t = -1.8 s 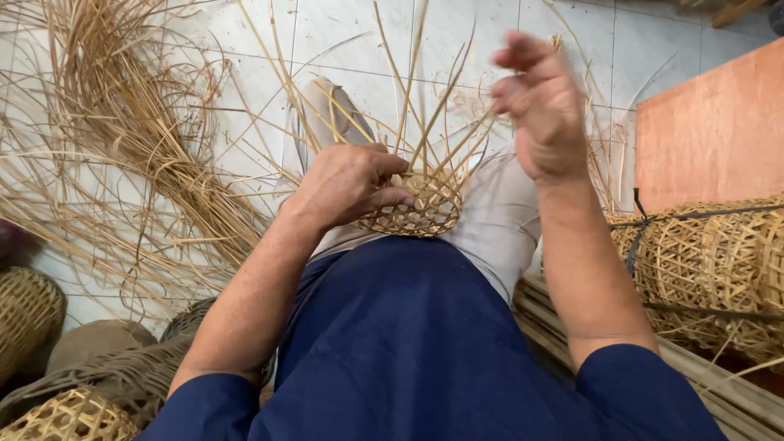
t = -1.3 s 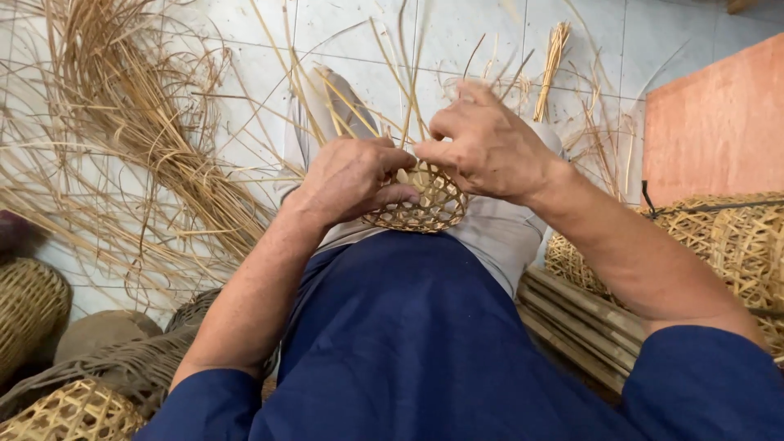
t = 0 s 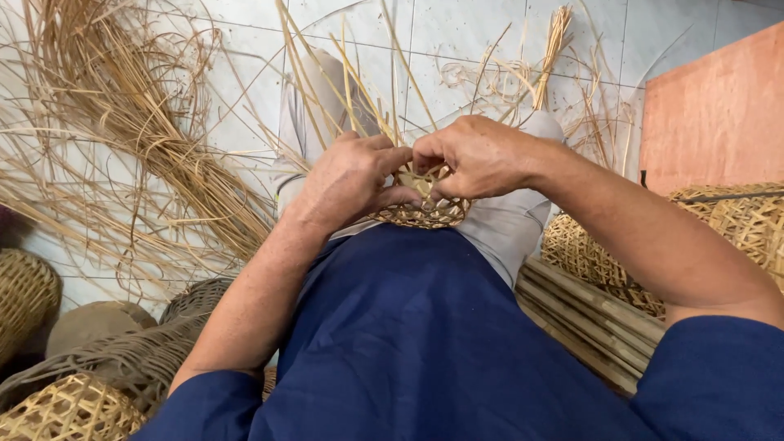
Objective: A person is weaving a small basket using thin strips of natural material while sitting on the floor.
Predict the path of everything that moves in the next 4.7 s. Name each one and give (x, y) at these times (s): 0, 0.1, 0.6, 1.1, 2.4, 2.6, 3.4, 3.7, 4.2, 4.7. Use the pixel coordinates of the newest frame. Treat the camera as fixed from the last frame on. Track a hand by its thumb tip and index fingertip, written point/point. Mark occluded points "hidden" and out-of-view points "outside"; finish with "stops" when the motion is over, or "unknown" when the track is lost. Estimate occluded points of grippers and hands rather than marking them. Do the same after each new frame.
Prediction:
small unfinished woven basket: (419, 196) (418, 197) (431, 133) (439, 85) (384, 192) (386, 196) (375, 202) stops
left hand: (421, 201)/(413, 158) (419, 203)/(413, 158) (376, 143)/(351, 119) (436, 121)/(334, 16) (349, 191)/(349, 158) (360, 166)/(373, 141) (360, 175)/(322, 158) (374, 153)/(350, 136) (297, 221)/(298, 201) (240, 65)/(247, 125)
right hand: (429, 190)/(420, 183) (432, 192)/(421, 185) (472, 113)/(462, 84) (498, 78)/(514, 31) (393, 191)/(390, 172) (389, 180)/(384, 180) (380, 195)/(381, 196) (385, 183)/(385, 183) (391, 178)/(393, 183) (388, 189)/(382, 188)

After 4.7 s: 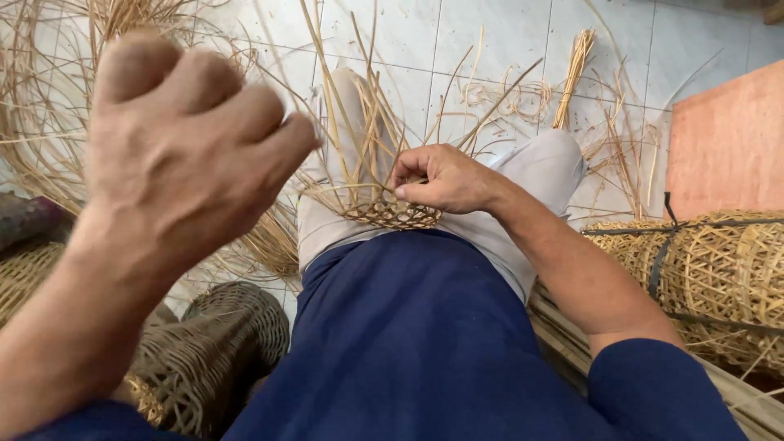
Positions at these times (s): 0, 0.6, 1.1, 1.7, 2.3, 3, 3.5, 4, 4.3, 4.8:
small unfinished woven basket: (392, 206) (408, 201) (411, 204) (410, 202) (407, 201) (404, 199) (409, 196) (412, 197) (410, 200) (409, 207)
left hand: (269, 70)/(272, 123) (402, 169)/(397, 165) (416, 193)/(393, 170) (402, 206)/(404, 176) (400, 200)/(390, 181) (396, 190)/(393, 176) (397, 192)/(398, 173) (400, 196)/(402, 178) (398, 194)/(400, 177) (402, 190)/(387, 189)
right hand: (402, 194)/(396, 193) (406, 188)/(401, 186) (410, 190)/(407, 191) (417, 189)/(408, 190) (420, 191)/(407, 186) (416, 192)/(405, 179) (417, 186)/(407, 158) (405, 154)/(402, 143) (393, 143)/(388, 138) (397, 155)/(379, 150)

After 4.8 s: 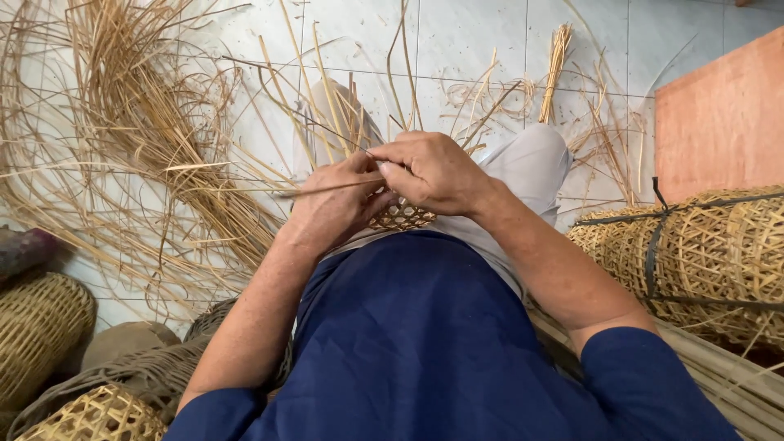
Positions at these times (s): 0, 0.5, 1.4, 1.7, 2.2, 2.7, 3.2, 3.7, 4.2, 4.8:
left hand: (391, 195)/(377, 195) (394, 200)/(389, 190) (392, 206)/(394, 185) (390, 205)/(390, 186) (392, 201)/(387, 184) (398, 209)/(385, 160) (395, 212)/(390, 151) (384, 194)/(380, 191) (378, 190)/(375, 185) (375, 189)/(369, 185)
right hand: (383, 161)/(366, 157) (392, 162)/(380, 172) (398, 171)/(378, 154) (401, 167)/(378, 142) (431, 144)/(434, 126) (398, 172)/(406, 182) (392, 196)/(410, 195) (401, 201)/(402, 204) (390, 189)/(408, 202) (408, 176)/(401, 193)

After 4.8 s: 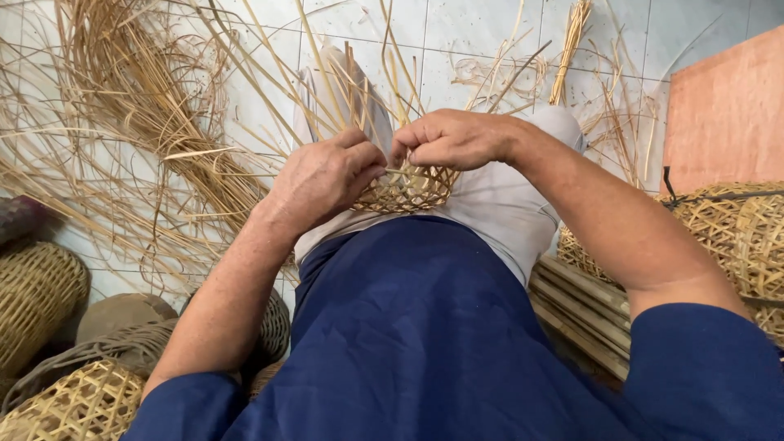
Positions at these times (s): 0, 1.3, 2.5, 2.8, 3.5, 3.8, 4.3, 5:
left hand: (381, 171)/(374, 167) (368, 174)/(376, 149) (302, 138)/(298, 155) (258, 172)/(262, 173) (65, 94)/(63, 76) (390, 233)/(386, 217) (391, 159)/(399, 136) (374, 166)/(368, 165)
right hand: (416, 158)/(408, 177) (405, 157)/(407, 168) (407, 165)/(406, 172) (405, 170)/(403, 180) (411, 163)/(414, 173) (410, 166)/(410, 174) (406, 162)/(411, 177) (398, 164)/(408, 181)

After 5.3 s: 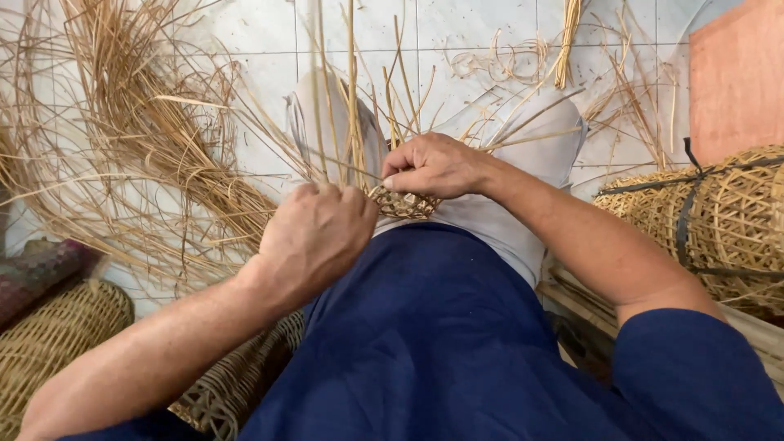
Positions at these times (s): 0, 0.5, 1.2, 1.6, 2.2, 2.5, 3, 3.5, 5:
left hand: (349, 227)/(353, 219) (385, 190)/(370, 169) (370, 197)/(366, 187) (382, 198)/(365, 167) (384, 198)/(377, 160) (388, 202)/(383, 144) (383, 202)/(392, 130) (379, 208)/(375, 178) (366, 209)/(343, 201)
right hand: (384, 182)/(395, 193) (392, 177)/(399, 193) (395, 184)/(400, 195) (397, 181)/(403, 191) (401, 183)/(405, 194) (401, 183)/(413, 190) (398, 189)/(415, 192) (398, 190)/(408, 197) (386, 170)/(381, 169)

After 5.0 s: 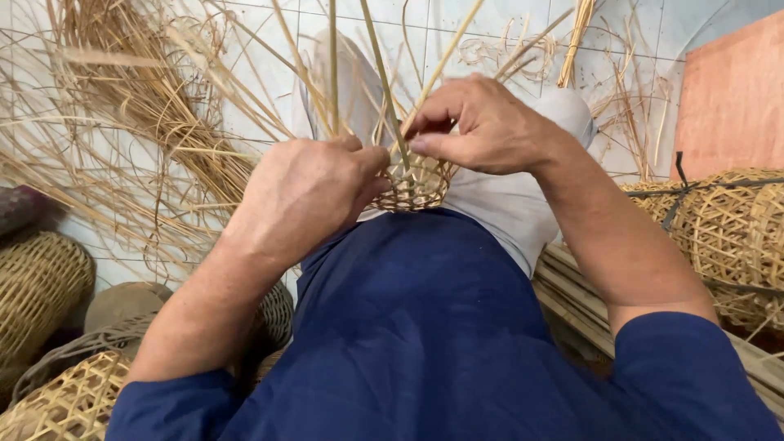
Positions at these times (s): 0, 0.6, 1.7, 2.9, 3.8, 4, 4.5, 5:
small unfinished woven basket: (409, 181) (409, 183) (403, 182) (401, 189) stops
left hand: (387, 185)/(363, 174) (394, 185)/(383, 165) (391, 184)/(373, 169) (385, 183)/(375, 169) (388, 189)/(375, 177) (386, 191)/(374, 174) (389, 191)/(375, 172) (382, 191)/(377, 159)
right hand: (412, 146)/(406, 144) (385, 128)/(422, 140) (478, 73)/(498, 56) (404, 171)/(418, 166) (398, 170)/(395, 177) (404, 172)/(403, 181) (401, 168)/(405, 176) (391, 175)/(392, 181)

